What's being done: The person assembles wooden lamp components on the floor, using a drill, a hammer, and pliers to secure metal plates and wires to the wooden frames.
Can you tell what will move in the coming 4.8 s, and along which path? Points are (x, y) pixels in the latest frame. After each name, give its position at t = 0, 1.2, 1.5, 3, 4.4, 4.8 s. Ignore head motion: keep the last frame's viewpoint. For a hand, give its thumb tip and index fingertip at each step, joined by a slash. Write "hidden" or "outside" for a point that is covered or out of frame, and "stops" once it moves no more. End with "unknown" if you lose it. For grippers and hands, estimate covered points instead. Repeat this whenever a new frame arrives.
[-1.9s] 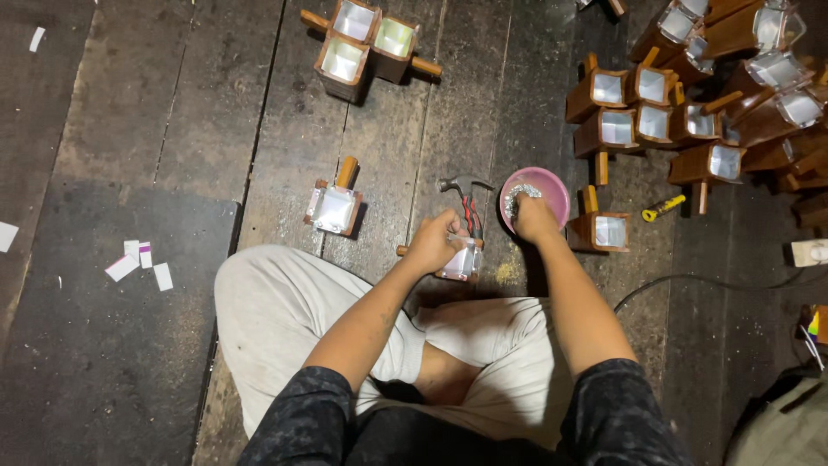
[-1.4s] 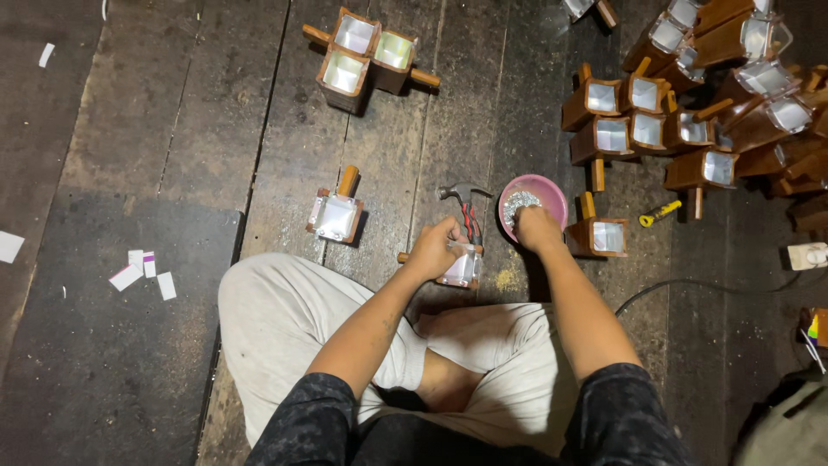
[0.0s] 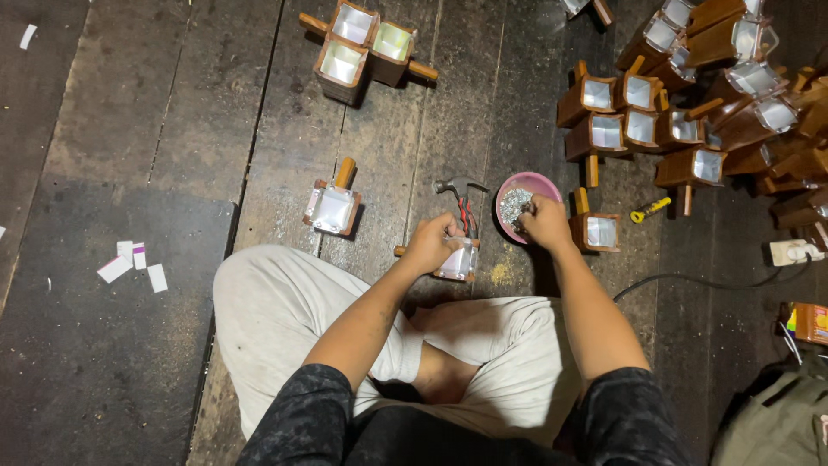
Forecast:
claw hammer with red and black handle: (463, 203) (463, 203) (463, 203) (507, 250) (524, 371) (501, 404)
right hand: (524, 217)/(530, 217) (467, 236)/(468, 235) (466, 237)/(468, 235) (507, 285)/(512, 255) (514, 399)/(525, 357) (502, 433)/(506, 405)

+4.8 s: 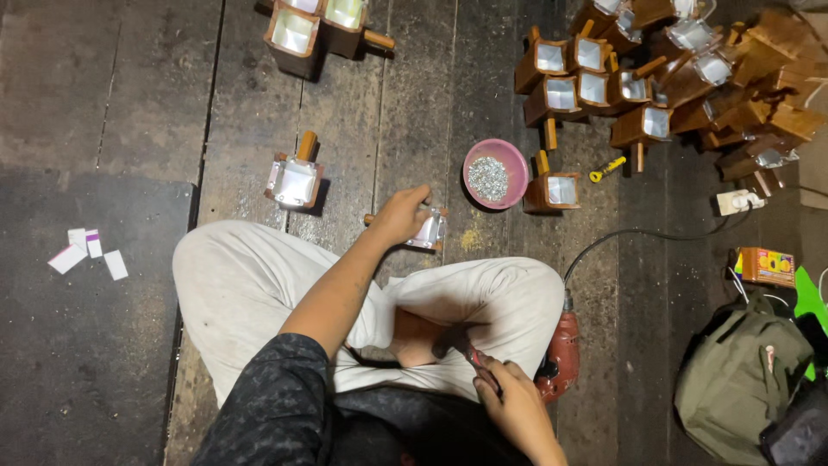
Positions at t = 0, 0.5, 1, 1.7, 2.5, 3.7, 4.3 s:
left hand: (427, 213)/(425, 204) (429, 207)/(435, 202) (428, 212)/(433, 205) (427, 215)/(426, 200) (435, 191)/(435, 184) (430, 212)/(440, 200) (430, 214)/(438, 198)
right hand: (477, 384)/(480, 359) (472, 385)/(478, 358) (441, 221)/(441, 205) (435, 212)/(441, 209) (435, 215)/(441, 189) (445, 221)/(448, 206) (557, 388)/(548, 382)

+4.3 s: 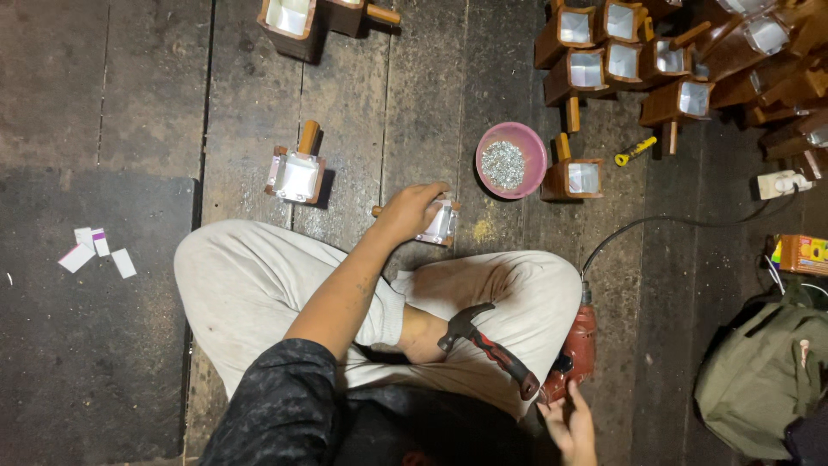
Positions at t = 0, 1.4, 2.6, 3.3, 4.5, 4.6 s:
dark red corded drill: (576, 347) (520, 212) (494, 194) (495, 199) (487, 197) (488, 197)
right hand: (570, 381)/(561, 374) (560, 263)/(589, 200) (546, 237)/(564, 173) (543, 247)/(566, 182) (540, 242)/(557, 176) (542, 242)/(559, 175)

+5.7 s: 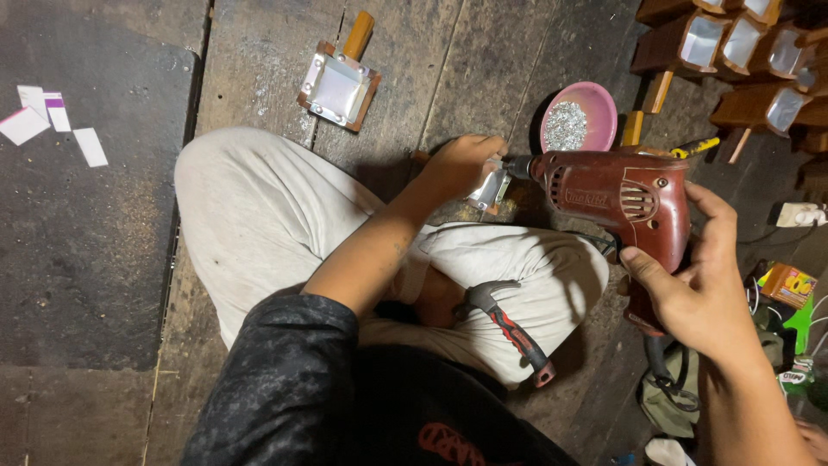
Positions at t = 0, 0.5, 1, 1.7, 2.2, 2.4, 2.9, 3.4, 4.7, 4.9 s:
dark red corded drill: (618, 206) (616, 206) (612, 204) (609, 202) (609, 202) (609, 200) (613, 199) (611, 200) (677, 233) (661, 231)
right hand: (632, 254)/(687, 190) (629, 258)/(683, 191) (625, 259)/(675, 197) (625, 257)/(673, 193) (624, 256)/(671, 193) (624, 254)/(672, 187) (626, 251)/(678, 188) (625, 253)/(678, 191) (682, 294)/(765, 235) (665, 290)/(738, 230)

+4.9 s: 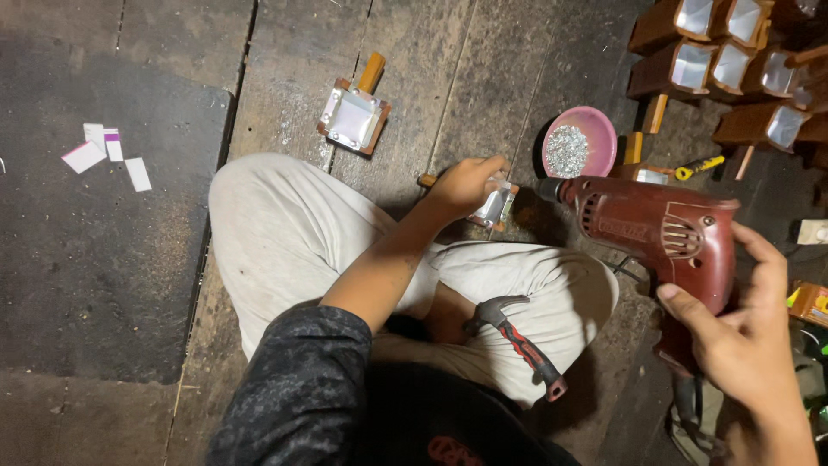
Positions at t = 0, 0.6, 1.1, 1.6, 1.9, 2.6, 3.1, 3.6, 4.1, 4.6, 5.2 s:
dark red corded drill: (657, 233) (614, 214) (689, 340) (575, 375) (571, 370) hidden hidden hidden hidden hidden hidden
right hand: (666, 290)/(731, 229) (631, 266)/(682, 204) (693, 383)/(713, 363) (576, 404)/(566, 383) (575, 403)/(588, 409) (561, 162)/(555, 154) (569, 151)/(569, 149) (562, 164)/(561, 156) (576, 153)/(582, 152) (549, 165)/(550, 151) (509, 179)/(505, 175)

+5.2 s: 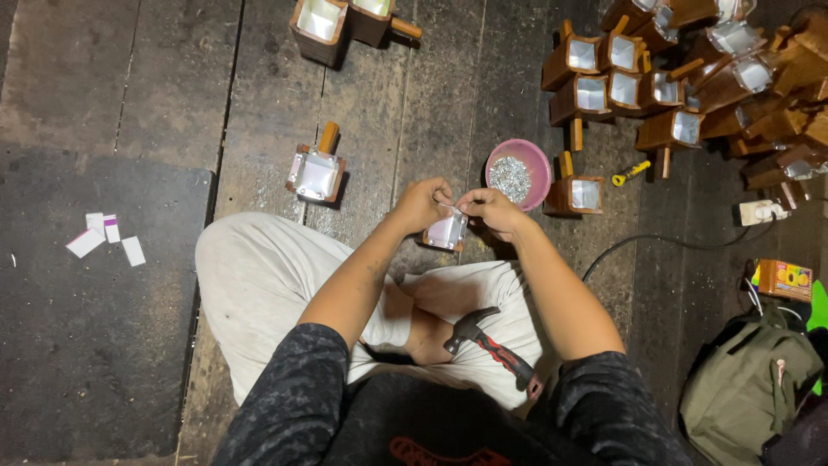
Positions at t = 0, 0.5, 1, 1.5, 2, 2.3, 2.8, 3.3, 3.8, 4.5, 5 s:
claw hammer with red and black handle: (492, 347) (492, 347) (492, 347) (492, 347) (512, 283) (501, 235) (479, 230) (482, 233) (490, 225) (484, 358) (476, 332)
left hand: (450, 214)/(451, 198) (449, 214)/(449, 199) (449, 215)/(449, 201) (445, 215)/(447, 204) (444, 216)/(445, 204) (443, 219)/(444, 206) (446, 218)/(441, 209) (447, 217)/(441, 209) (447, 214)/(439, 209) (446, 218)/(450, 206) (434, 213)/(440, 201)
right hand: (461, 209)/(458, 206) (459, 209)/(457, 204) (457, 209)/(467, 193) (494, 313)/(510, 304) (496, 308)/(518, 281) (487, 259)/(506, 228) (480, 252)/(485, 226) (485, 253)/(488, 230) (488, 251)/(491, 228) (478, 383)/(482, 349) (583, 399)/(626, 422)

